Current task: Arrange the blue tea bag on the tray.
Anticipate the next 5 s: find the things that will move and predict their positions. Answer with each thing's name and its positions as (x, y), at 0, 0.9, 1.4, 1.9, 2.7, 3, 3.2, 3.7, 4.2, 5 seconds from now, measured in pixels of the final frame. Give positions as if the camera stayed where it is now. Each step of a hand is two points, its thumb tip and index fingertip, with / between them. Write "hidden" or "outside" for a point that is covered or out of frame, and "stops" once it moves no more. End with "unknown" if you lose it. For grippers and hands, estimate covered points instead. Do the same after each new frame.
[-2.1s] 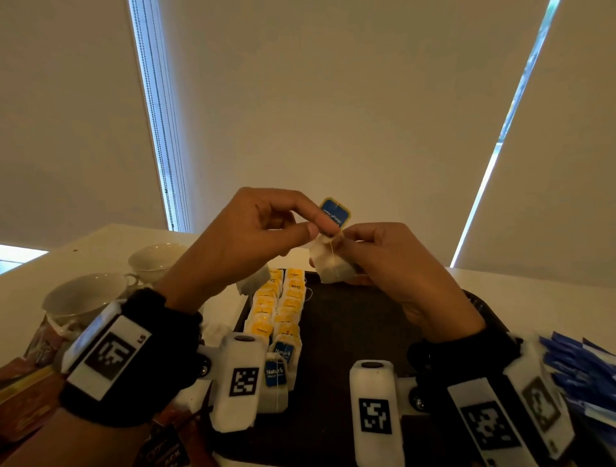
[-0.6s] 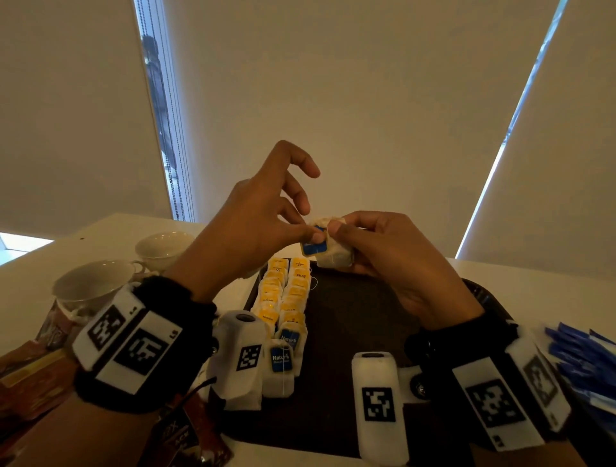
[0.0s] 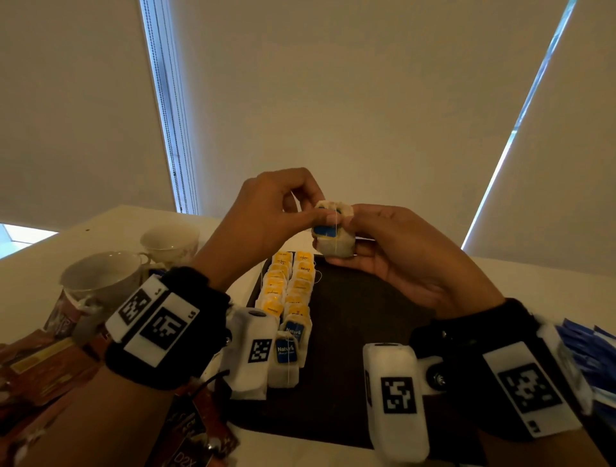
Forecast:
tea bag with blue tag: (334, 230) (324, 231) (316, 236) (308, 298) (285, 375) (287, 376) (284, 378) (293, 365) (283, 372) (284, 371)
tea bag with blue tag: hidden (250, 261) (235, 256) (218, 248) (211, 244) (210, 246) (210, 245) (206, 244) (209, 247) (266, 245)
left hand: (343, 211)/(325, 205) (331, 205)/(317, 202) (313, 202)/(317, 204) (305, 177)/(302, 187) (299, 179)/(297, 181) (301, 188)/(299, 180) (300, 186)/(298, 179) (296, 185)/(293, 178) (301, 193)/(298, 186) (303, 141)/(333, 180)
right hand: (339, 223)/(317, 219) (328, 226)/(324, 215) (323, 227)/(317, 219) (312, 289)/(314, 282) (282, 369)/(271, 326) (281, 364)/(280, 327) (279, 346)/(287, 340) (296, 334)/(305, 342) (294, 376)/(291, 342) (255, 255)/(253, 248)

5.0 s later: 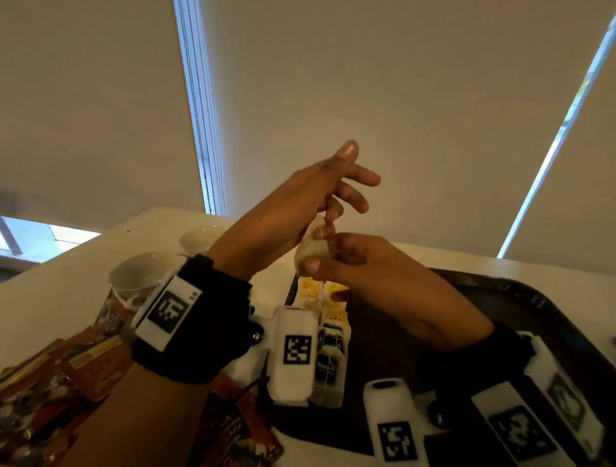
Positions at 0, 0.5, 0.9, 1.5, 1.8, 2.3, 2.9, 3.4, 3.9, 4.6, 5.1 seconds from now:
tea bag with blue tag: (313, 248) (373, 224) (334, 195) (314, 194) (321, 194) (336, 191) (354, 281) (356, 256) (361, 254) (363, 249) (374, 246)
left hand: (357, 142)/(383, 181) (392, 233)/(386, 215) (334, 177)/(339, 179) (313, 176)/(320, 177) (317, 178)/(319, 171) (332, 172)/(343, 179) (368, 260)/(373, 273) (364, 234)/(366, 245) (366, 227)/(370, 246) (368, 229)/(375, 243) (367, 233)/(381, 242)
right hand: (302, 259)/(298, 251) (369, 228)/(358, 240) (373, 266)/(365, 270) (404, 268)/(377, 264) (384, 295)/(357, 288) (357, 296)/(353, 284) (379, 252)/(372, 250) (383, 242)/(375, 230) (392, 240)/(389, 233) (390, 243)/(391, 234) (387, 243)/(391, 232)

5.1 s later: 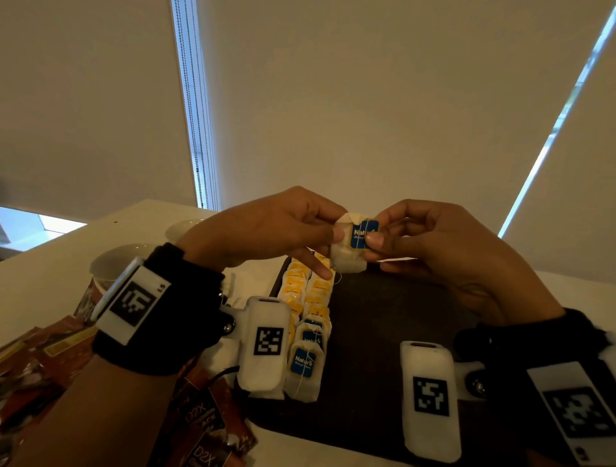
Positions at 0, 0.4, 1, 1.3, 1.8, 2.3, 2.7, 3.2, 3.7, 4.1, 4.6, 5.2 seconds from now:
tea bag with blue tag: (352, 243) (353, 240) (357, 245) (356, 250) (356, 252) (350, 235) (351, 241) (330, 311) (306, 392) (302, 390) (306, 385) (306, 385)
left hand: (346, 229)/(361, 238) (347, 228)/(363, 236) (354, 230)/(369, 246) (357, 220)/(367, 244) (354, 228)/(370, 245) (354, 222)/(366, 224) (349, 218)/(357, 208) (320, 177)/(329, 171) (300, 155)/(311, 152) (300, 154)/(311, 150) (293, 151)/(303, 150) (287, 151)/(299, 150)
right hand: (364, 239)/(369, 228) (372, 250)/(368, 232) (377, 252)/(360, 227) (381, 255)/(362, 232) (368, 247)/(361, 227) (368, 231)/(368, 217) (353, 245)/(353, 228) (331, 305)/(336, 296) (309, 391)/(309, 386) (293, 396)/(306, 367) (291, 402)/(292, 370) (284, 409)/(280, 374)

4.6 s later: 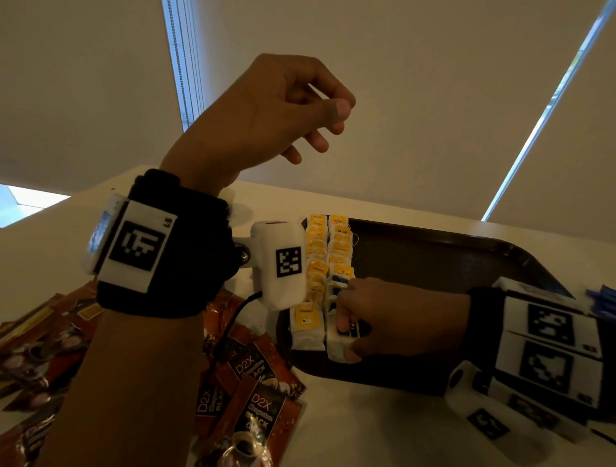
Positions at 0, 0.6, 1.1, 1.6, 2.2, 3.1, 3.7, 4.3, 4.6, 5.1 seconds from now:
tea bag with blue tag: (343, 337) (343, 337) (341, 325) (342, 320) (352, 314) stops
tea bag with blue tag: hidden hidden hidden hidden hidden (212, 252) (214, 251) (335, 260) (383, 268) (389, 259)
tea bag with blue tag: hidden hidden hidden hidden hidden hidden (193, 246) (297, 250) (341, 273) (350, 263)
left hand: (347, 95)/(352, 96) (340, 95)/(347, 96) (339, 100)/(345, 98) (338, 103)/(343, 101) (288, 76)/(297, 78) (214, 236)/(217, 218) (215, 241)/(209, 229) (326, 242)/(326, 238) (368, 254)/(365, 248) (346, 251)/(349, 245)
right hand: (335, 351)/(329, 325) (329, 358)/(318, 328) (325, 341)/(320, 311) (317, 323)/(335, 297) (341, 251)/(361, 241) (582, 234)/(458, 207) (578, 230)/(456, 205) (406, 249)/(353, 214) (360, 277)/(344, 270) (370, 260)/(357, 255)

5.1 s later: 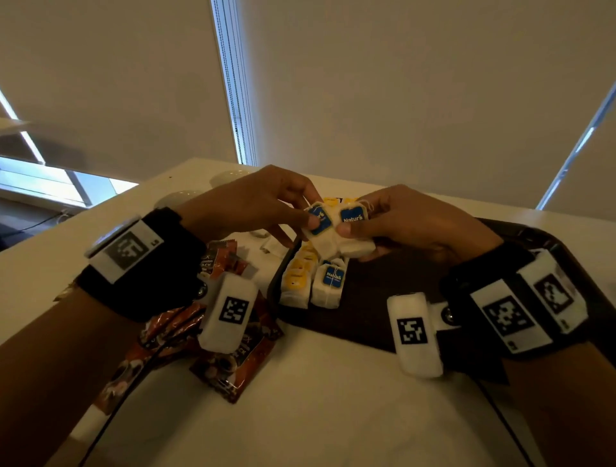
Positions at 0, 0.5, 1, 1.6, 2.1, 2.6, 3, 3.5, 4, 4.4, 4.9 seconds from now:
tea bag with blue tag: (354, 228) (392, 205) (391, 206) (390, 207) stops
tea bag with blue tag: (321, 231) (325, 278) (326, 298) (319, 294) (313, 295) (321, 301) (323, 296) stops
left hand: (318, 221)/(323, 217) (329, 267)/(334, 264) (336, 289)/(326, 273) (324, 270)/(310, 259) (324, 277)/(323, 263) (327, 283)/(325, 276) (328, 271)/(327, 257) (291, 277)/(308, 268) (301, 282)/(317, 264) (295, 302)/(300, 300) (306, 286)/(303, 284)
right hand: (338, 229)/(333, 226) (373, 204)/(368, 199) (372, 205)/(366, 202) stops

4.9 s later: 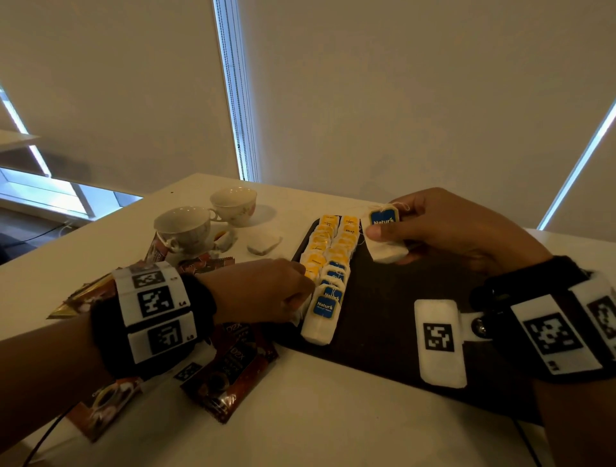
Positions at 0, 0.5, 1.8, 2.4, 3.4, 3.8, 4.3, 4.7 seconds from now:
tea bag with blue tag: (385, 234) (384, 238) (380, 244) (340, 264) (325, 311) (320, 312) stops
tea bag with blue tag: (321, 318) (324, 321) (322, 299) stops
left hand: (303, 307)/(300, 305) (329, 337)/(335, 317) (301, 213)/(304, 207) (333, 270)/(333, 263) (324, 331)/(335, 304) (263, 229)/(270, 217) (262, 252)/(279, 233) (278, 246)/(269, 247)
right hand: (367, 229)/(360, 225) (367, 233)/(363, 228) (364, 239)/(363, 234) (338, 246)/(346, 240) (366, 224)/(369, 224) (382, 217)/(378, 217) (388, 214)/(383, 216) (400, 200)/(389, 202)

